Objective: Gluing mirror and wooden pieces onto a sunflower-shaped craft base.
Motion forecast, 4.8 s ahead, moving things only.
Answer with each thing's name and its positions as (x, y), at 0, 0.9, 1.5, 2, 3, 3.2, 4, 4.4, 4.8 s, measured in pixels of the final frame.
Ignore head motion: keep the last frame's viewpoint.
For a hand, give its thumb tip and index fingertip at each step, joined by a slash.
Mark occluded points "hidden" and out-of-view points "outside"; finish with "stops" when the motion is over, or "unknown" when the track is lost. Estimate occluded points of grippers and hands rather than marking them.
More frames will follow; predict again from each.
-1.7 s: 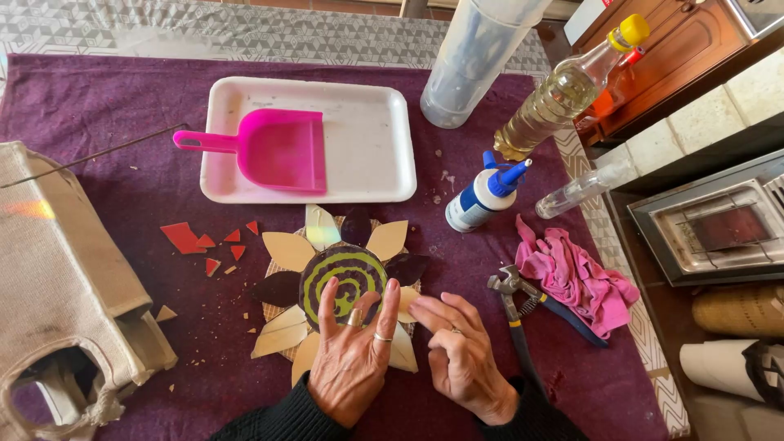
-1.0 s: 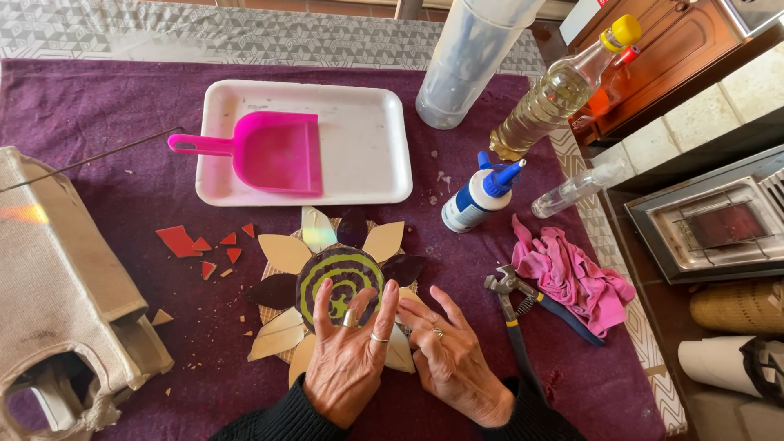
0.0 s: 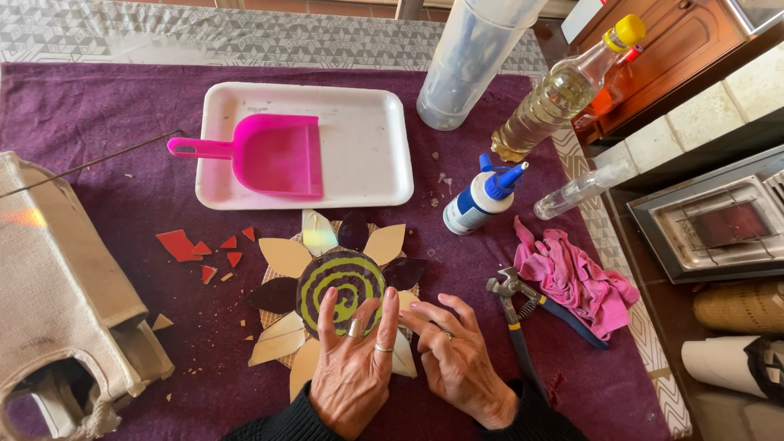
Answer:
green-backed mirror petal: (402, 355) (402, 355) (395, 351) (395, 355) (418, 337) (420, 340) (416, 354) (415, 350) (405, 362)
left hand: (372, 348)/(388, 288) (356, 341)/(366, 275) (381, 349)/(384, 284) (386, 352)/(411, 310) (389, 360)/(383, 292) (384, 351)/(404, 319) (379, 353)/(412, 321) (402, 379)/(399, 305) (404, 390)/(413, 311)
right hand: (422, 337)/(420, 336) (401, 371)/(419, 349) (406, 373)/(415, 347) (411, 367)/(411, 354) (440, 346)/(431, 337) (442, 344)/(431, 337) (440, 350)/(431, 344) (438, 351)/(430, 342) (427, 358)/(417, 350)

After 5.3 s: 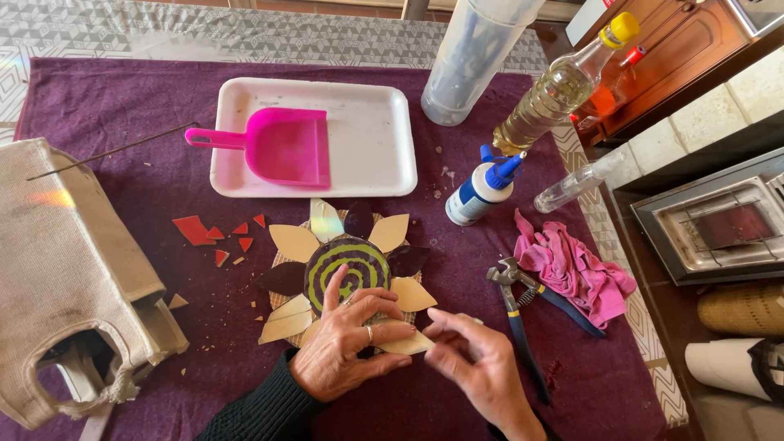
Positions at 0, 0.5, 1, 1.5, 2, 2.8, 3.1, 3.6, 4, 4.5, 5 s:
green-backed mirror petal: (408, 343) (388, 332) (396, 345) (394, 329) (395, 339) (398, 343) (399, 339) (405, 324) (400, 323) (405, 327) (398, 334)
left hand: (405, 367)/(411, 334) (392, 343)/(402, 341) (398, 355)/(402, 323) (388, 335)/(367, 279) (390, 344)/(375, 283) (398, 350)/(381, 279) (397, 347)/(380, 279) (380, 316)/(387, 287) (389, 326)/(371, 278) (380, 313)/(370, 294) (379, 316)/(370, 301)
right hand: (430, 350)/(431, 315) (411, 352)/(413, 342) (423, 349)/(413, 346) (438, 335)/(418, 342) (431, 346)/(418, 350) (424, 335)/(418, 351) (439, 333)/(410, 327) (458, 297)/(460, 268) (413, 330)/(414, 311) (409, 335)/(416, 318) (401, 341)/(407, 322)

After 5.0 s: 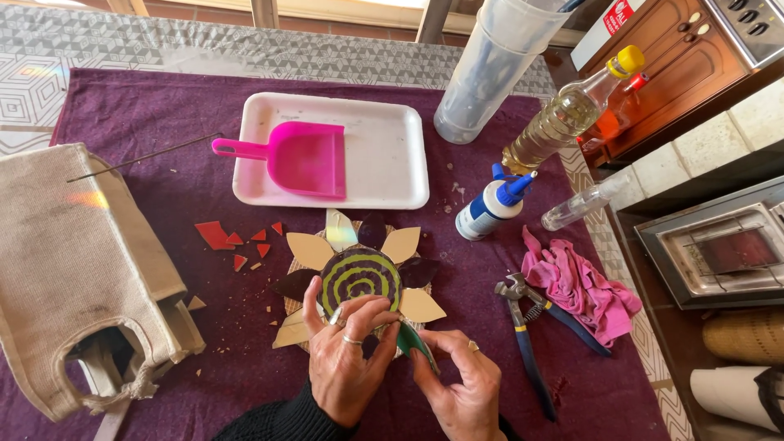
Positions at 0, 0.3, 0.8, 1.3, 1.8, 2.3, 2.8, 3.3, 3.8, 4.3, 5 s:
left hand: (395, 324)/(387, 308) (394, 325)/(387, 314) (399, 328)/(390, 313) (393, 327)/(383, 311) (394, 327)/(387, 311) (394, 333)/(384, 327) (389, 327)/(369, 310) (400, 329)/(373, 306) (390, 325)/(377, 312) (383, 318)/(384, 318) (405, 342)/(397, 291)
right hand: (415, 350)/(422, 331) (414, 350)/(420, 332) (418, 350)/(424, 334) (415, 353)/(418, 337) (412, 352)/(419, 334) (406, 356)/(414, 337) (414, 358)/(418, 340) (423, 356)/(424, 338) (421, 359)/(421, 343) (423, 357)/(425, 339) (439, 340)/(455, 298)

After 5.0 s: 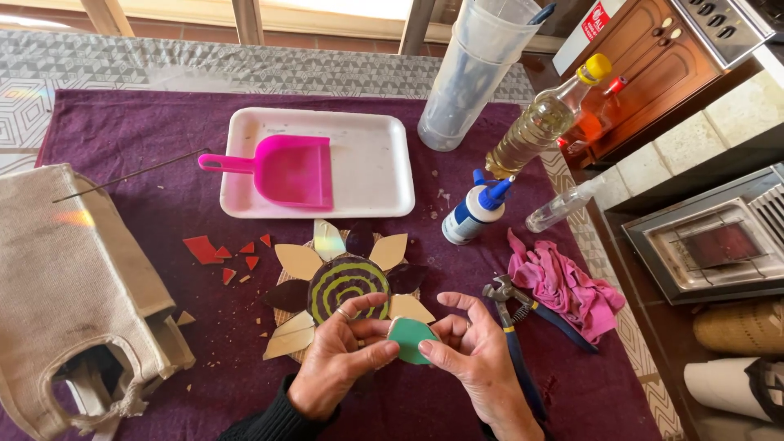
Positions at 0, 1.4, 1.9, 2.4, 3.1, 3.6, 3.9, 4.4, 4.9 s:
green-backed mirror petal: (413, 339) (391, 309) (387, 306) (390, 310) (388, 317) (390, 321) (391, 322) stops
white glue bottle with blue nozzle: (473, 214) (478, 217) (534, 270) (565, 251) (441, 275) (429, 278) (433, 276) (432, 280) (427, 284)
left hand: (391, 346)/(384, 297) (361, 310)/(373, 297) (353, 304)/(367, 298) (356, 304)/(369, 300) (361, 309)/(373, 304) (362, 312)/(376, 306) (365, 312)/(378, 307) stops
right hand: (426, 343)/(441, 301) (456, 231)/(475, 200) (542, 312)/(530, 250) (601, 256)/(570, 216) (423, 273)/(440, 241) (437, 296)/(430, 248) (436, 300)/(430, 246) (428, 307)/(426, 252) (424, 315)/(423, 261)

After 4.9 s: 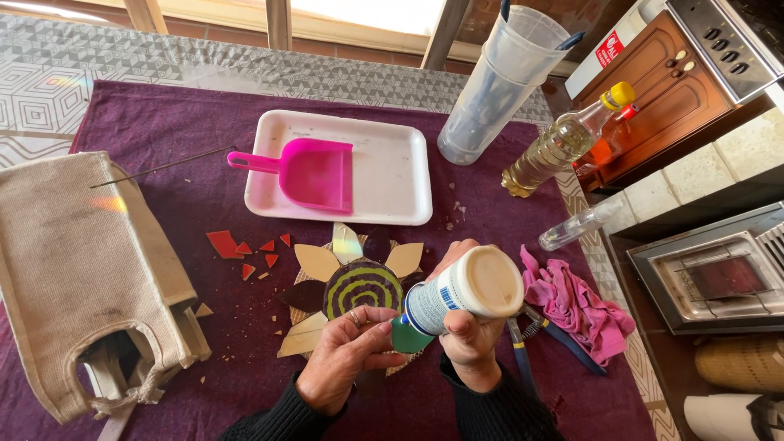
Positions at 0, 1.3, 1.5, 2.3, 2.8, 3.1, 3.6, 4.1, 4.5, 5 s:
green-backed mirror petal: (408, 336) (409, 335) (408, 335) (406, 332) (406, 325) stops
white glue bottle with blue nozzle: (461, 293) (463, 294) (460, 296) (458, 291) (494, 299) (492, 336) (502, 316) (491, 306) (473, 312) (461, 314)
right hand: (452, 323)/(448, 271) (458, 335)/(452, 272) (464, 336)/(451, 273) (459, 334)/(444, 274) (475, 311)/(516, 253) (438, 349)/(486, 285) (468, 331)/(502, 279) (497, 323)/(488, 276) (477, 344)/(468, 283) (455, 350)/(454, 283)

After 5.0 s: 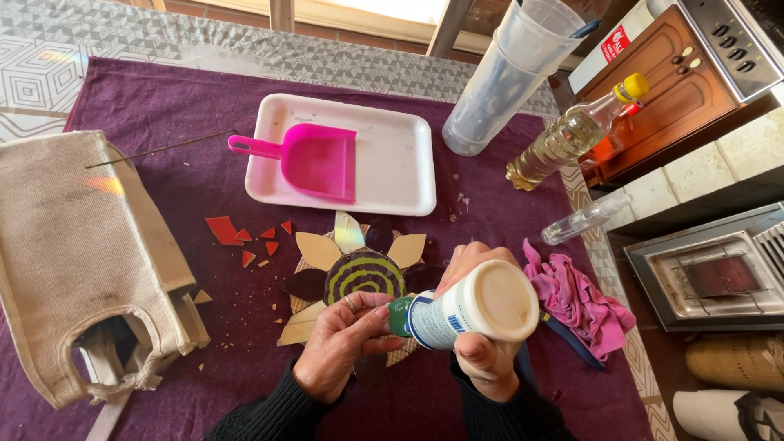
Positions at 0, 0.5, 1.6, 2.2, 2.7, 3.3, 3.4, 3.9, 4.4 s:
white glue bottle with blue nozzle: (469, 310) (462, 305) (461, 291) (471, 293) (468, 284) (473, 293) (470, 285) (461, 295) (473, 277)
right hand: (464, 348)/(461, 278) (453, 346)/(454, 275) (450, 321)/(452, 265) (466, 324)/(464, 268) (458, 312)/(461, 259) (464, 324)/(465, 269) (461, 312)/(465, 263) (452, 326)/(451, 271) (459, 306)/(462, 253)

